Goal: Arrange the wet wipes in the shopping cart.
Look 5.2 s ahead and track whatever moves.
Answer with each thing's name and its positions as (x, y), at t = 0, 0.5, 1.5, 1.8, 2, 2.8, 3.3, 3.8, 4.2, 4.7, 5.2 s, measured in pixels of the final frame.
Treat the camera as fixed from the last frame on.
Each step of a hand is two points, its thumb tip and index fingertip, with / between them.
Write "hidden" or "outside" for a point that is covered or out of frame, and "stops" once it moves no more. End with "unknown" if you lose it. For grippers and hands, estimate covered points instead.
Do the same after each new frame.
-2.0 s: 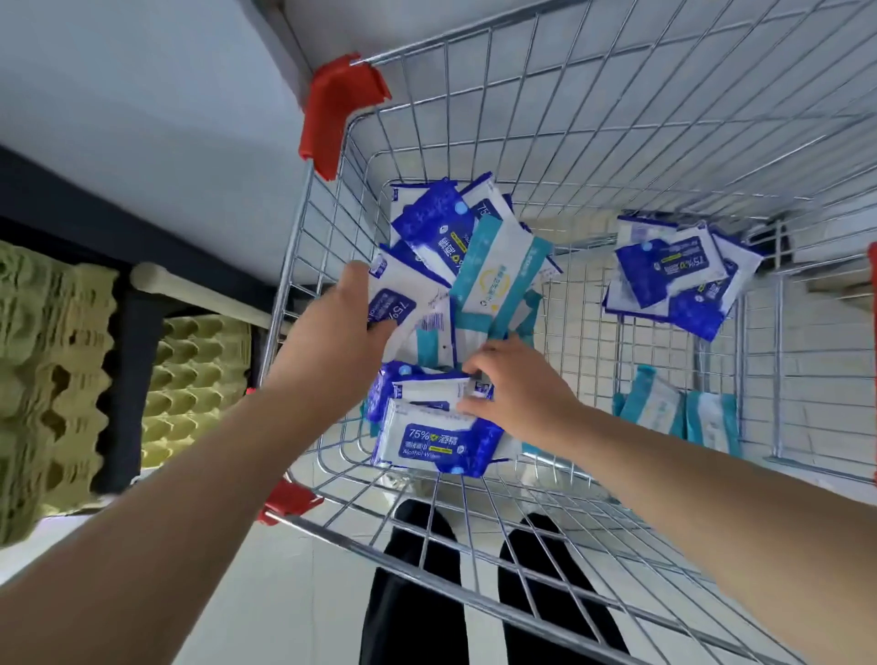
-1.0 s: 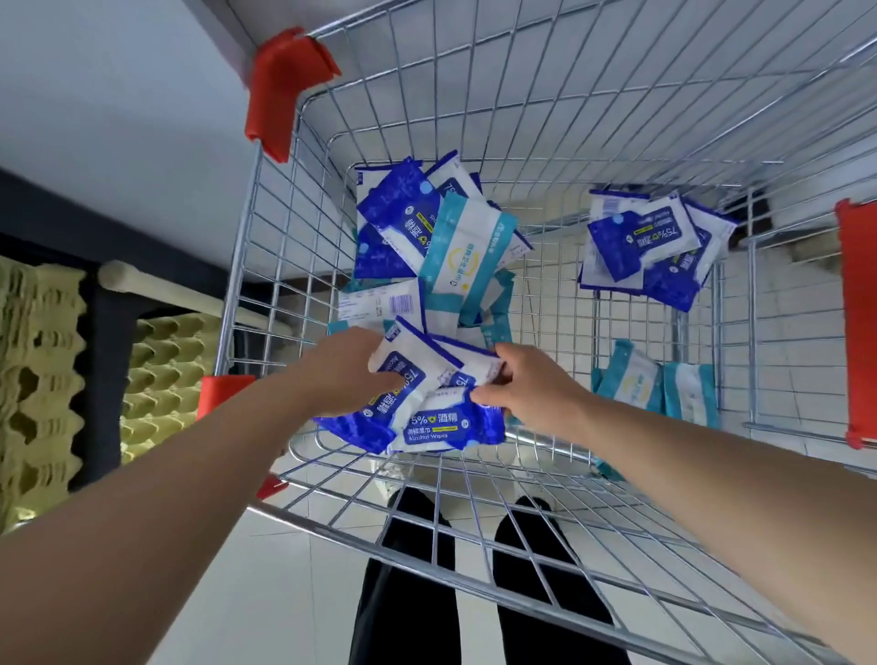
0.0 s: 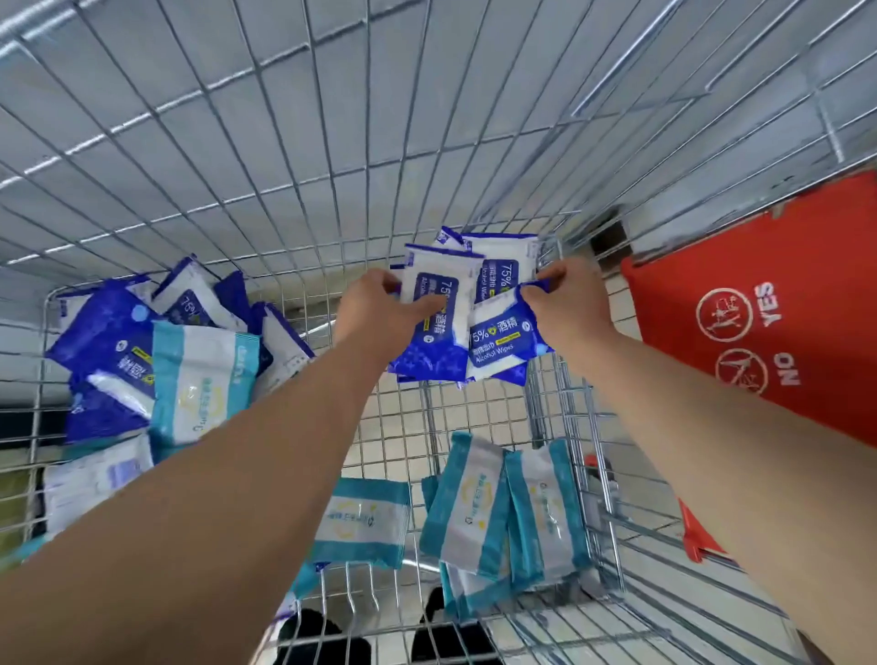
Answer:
blue and white alcohol wipes pack: (436, 310) (411, 298) (416, 306) stops
bunch of blue alcohol wipes packs: (504, 324) (496, 277) stops
teal and white wipes pack: (201, 384) (201, 384) (201, 384) (112, 366) (68, 423) (20, 506) (23, 514) (210, 461) (453, 476) (464, 516) (464, 516)
teal and white wipes pack: (359, 522) (359, 522) (345, 518) (319, 530) (282, 533) (238, 525) (234, 520) (451, 520) (569, 533) stops
left hand: (443, 296)/(408, 289) (405, 276)/(370, 274) (215, 430)/(148, 364) (137, 385)/(111, 399) (68, 443)/(53, 446) (1, 532)/outside (5, 530)/outside (216, 474)/(212, 419) (440, 497)/(427, 448) (459, 471)/(429, 408) (83, 466)/(72, 420)
right hand: (529, 284)/(537, 277) (552, 243)/(555, 240) (327, 535)/(339, 485) (302, 526)/(316, 504) (261, 529)/(279, 512) (218, 523)/(228, 458) (198, 496)/(214, 482) (413, 471)/(399, 453) (567, 490)/(550, 447) (547, 455)/(544, 399) (218, 407)/(222, 358)

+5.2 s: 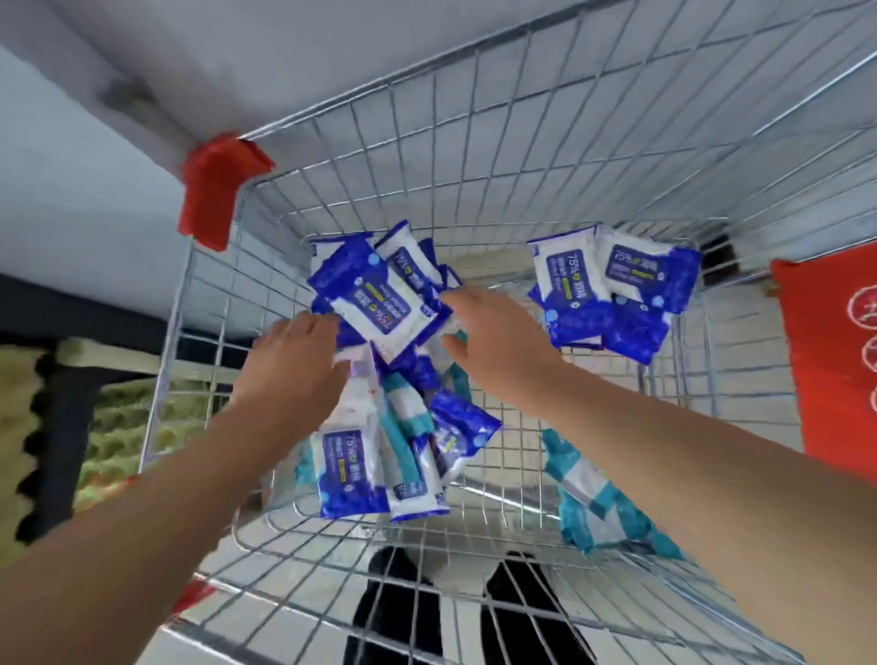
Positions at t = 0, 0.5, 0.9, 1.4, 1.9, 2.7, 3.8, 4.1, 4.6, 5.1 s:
blue and white alcohol wipes pack: (336, 267) (336, 267) (347, 283) (376, 389) (497, 334) (599, 269) stops
blue and white alcohol wipes pack: (373, 298) (395, 265) (397, 269) (456, 411) (617, 285) (671, 261) (661, 270) stops
white-backed blue wipes pack with barcode: (352, 387) (352, 387) (352, 387) (352, 387) (352, 387) (352, 387) (352, 387) (348, 368) (326, 395) (347, 447)
blue and white alcohol wipes pack: hidden hidden hidden (392, 326) (392, 326) (392, 326) (392, 326) (393, 329) (390, 331) (438, 322)
left hand: (345, 358)/(333, 327) (327, 315)/(319, 302) (369, 307)/(331, 286) (378, 407)/(368, 396) (503, 341)/(492, 341) (601, 281)/(562, 258) (352, 403)/(335, 348) (349, 387)/(328, 349) (339, 400)/(317, 378) (346, 446)/(348, 402)
right hand: (445, 329)/(444, 296) (416, 292)/(430, 298) (412, 292)/(417, 276) (476, 441)/(482, 419) (611, 323)/(607, 311) (654, 283)/(654, 291) (405, 403)/(408, 392) (425, 383)/(423, 388) (407, 343)/(419, 331) (454, 331)/(457, 336)

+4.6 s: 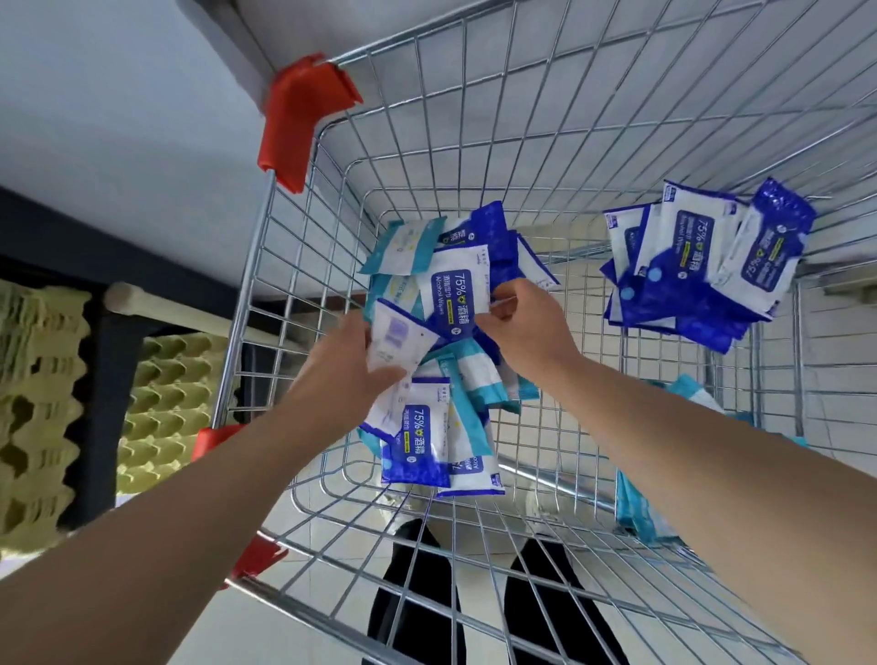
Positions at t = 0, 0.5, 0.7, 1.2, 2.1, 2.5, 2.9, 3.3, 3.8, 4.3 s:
white-backed blue wipes pack with barcode: (395, 359) (408, 415) (409, 428) (409, 359) (403, 282) (409, 277) (556, 247) (736, 221) (769, 223) (771, 228)
blue and white alcohol wipes pack: (456, 298) (511, 290) (505, 302) (522, 272) (472, 252) (488, 236) (757, 248) (801, 246) (830, 227) (830, 227)
left hand: (404, 366)/(381, 341) (404, 415)/(405, 370) (407, 427)/(403, 384) (400, 348)/(391, 336) (384, 272)/(375, 256) (400, 265)/(386, 241) (548, 249)/(551, 219) (724, 228)/(723, 209) (789, 208)/(704, 206) (587, 259)/(567, 230)
right hand: (476, 311)/(488, 299) (530, 301)/(532, 306) (523, 311)/(527, 316) (544, 271)/(542, 276) (489, 238)/(498, 232) (493, 229)/(509, 219) (756, 263)/(749, 237) (838, 238)/(810, 231) (797, 266)/(807, 220) (701, 260)/(697, 222)

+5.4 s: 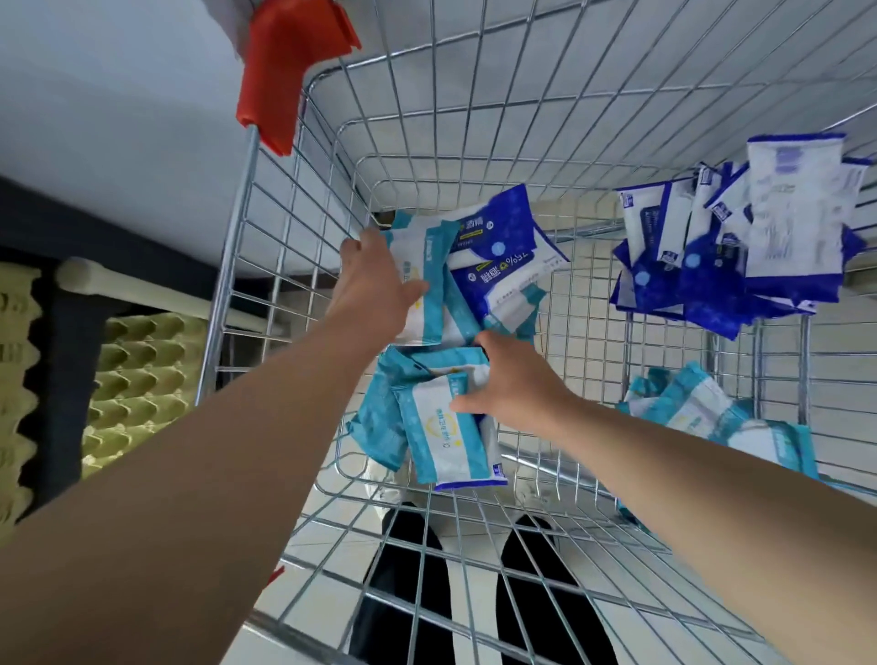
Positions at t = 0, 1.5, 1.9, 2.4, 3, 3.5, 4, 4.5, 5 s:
teal and white wipes pack: (418, 281) (435, 379) (662, 383) (728, 460) (746, 460) stops
teal and white wipes pack: (444, 428) (528, 390) (765, 464) (781, 495) (785, 514) stops
bunch of blue alcohol wipes packs: (486, 226) (486, 226) (486, 226) (486, 226) (486, 226) (494, 227) (502, 266) (468, 418) (445, 438)
blue and white alcohol wipes pack: (510, 274) (510, 274) (510, 274) (510, 274) (510, 274) (502, 277) (555, 303) (513, 421) (495, 422)
left hand: (426, 283)/(381, 244) (448, 392)/(431, 357) (652, 399)/(639, 361) (723, 476)/(641, 381) (516, 297)/(491, 263) (473, 245)/(466, 229) (469, 274)/(466, 279) (453, 430)/(444, 376) (450, 415)/(439, 406)
right hand: (449, 404)/(463, 360) (555, 366)/(544, 346) (785, 434)/(761, 407) (788, 445)/(788, 392) (653, 281)/(651, 241) (529, 255)/(538, 238) (598, 306)/(587, 284) (543, 422)/(531, 402) (512, 429)/(501, 400)

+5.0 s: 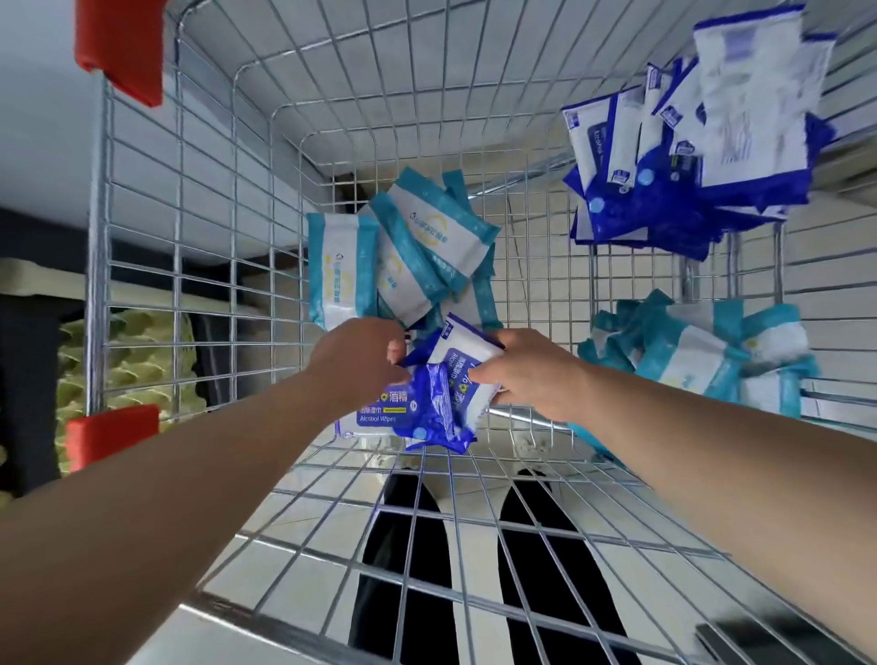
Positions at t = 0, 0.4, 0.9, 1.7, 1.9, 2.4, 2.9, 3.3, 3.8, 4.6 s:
bunch of blue alcohol wipes packs: (404, 398) (411, 384) (423, 368) (717, 81) (732, 78) hidden hidden hidden hidden hidden
blue and white alcohol wipes pack: (460, 377) (479, 356) (496, 349) (804, 68) (819, 73) (850, 106) stops
teal and white wipes pack: (343, 269) (343, 269) (343, 269) (343, 269) (343, 269) (343, 269) (363, 274) (376, 275) (359, 282) (346, 292)
teal and white wipes pack: (441, 228) (441, 228) (441, 228) (441, 228) (441, 228) (436, 222) (432, 217) (431, 236) (460, 256) (449, 268)
left hand: (412, 374)/(395, 366) (414, 390)/(421, 326) (436, 365)/(428, 346) (771, 104)/(710, 119) (827, 83)/(704, 96) (584, 155)/(561, 143) (381, 278)/(346, 238) (397, 270)/(346, 244) (380, 283)/(361, 265) (359, 307)/(349, 270)
right hand: (474, 381)/(462, 354) (502, 355)/(492, 337) (522, 339)/(513, 332) (868, 85)/(842, 61) (858, 84)/(853, 50) (715, 120)/(717, 62) (449, 252)/(458, 224) (443, 240)/(449, 242) (481, 256)/(470, 250) (466, 262)/(454, 243)

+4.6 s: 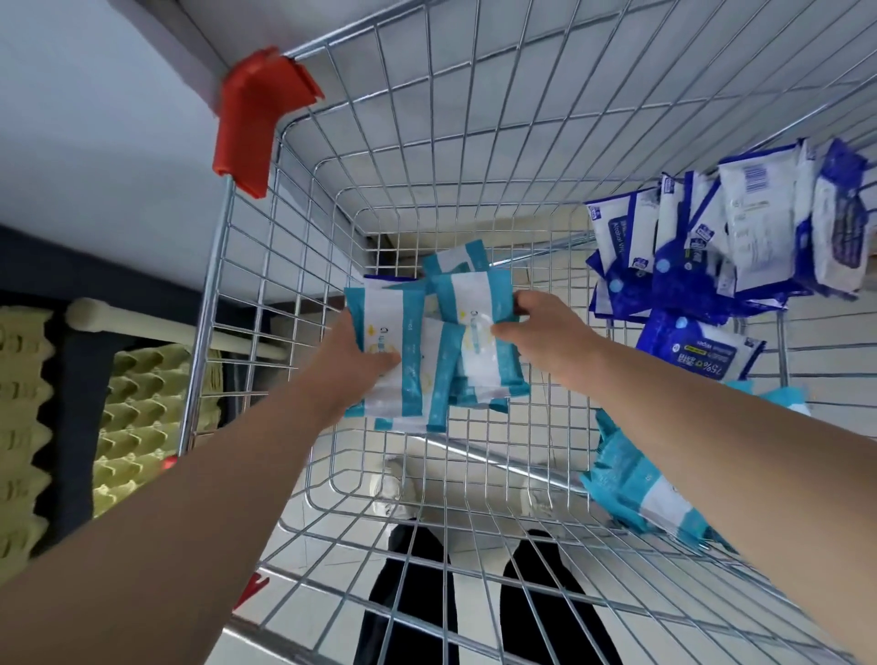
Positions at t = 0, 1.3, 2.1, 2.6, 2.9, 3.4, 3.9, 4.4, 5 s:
teal and white wipes pack: (388, 350) (490, 369) (684, 479) (678, 486) stops
teal and white wipes pack: (481, 333) (635, 386) (791, 512) stops
blue and white alcohol wipes pack: (699, 350) (699, 350) (699, 350) (693, 354) (699, 348) (850, 177) (809, 169) stops
left hand: (397, 363)/(389, 328) (511, 379)/(511, 355) (734, 450)/(649, 391) (685, 330)/(679, 337) (687, 315)/(703, 335) (831, 182)/(848, 153) (764, 187)/(763, 153) (401, 341)/(380, 319) (422, 351)/(393, 329)
right hand: (497, 330)/(486, 311) (632, 392)/(607, 365) (790, 399)/(769, 371) (750, 359)/(709, 342) (776, 352)/(727, 340) outside (858, 197)/(836, 182) (518, 307)/(511, 279) (506, 338)/(490, 316)

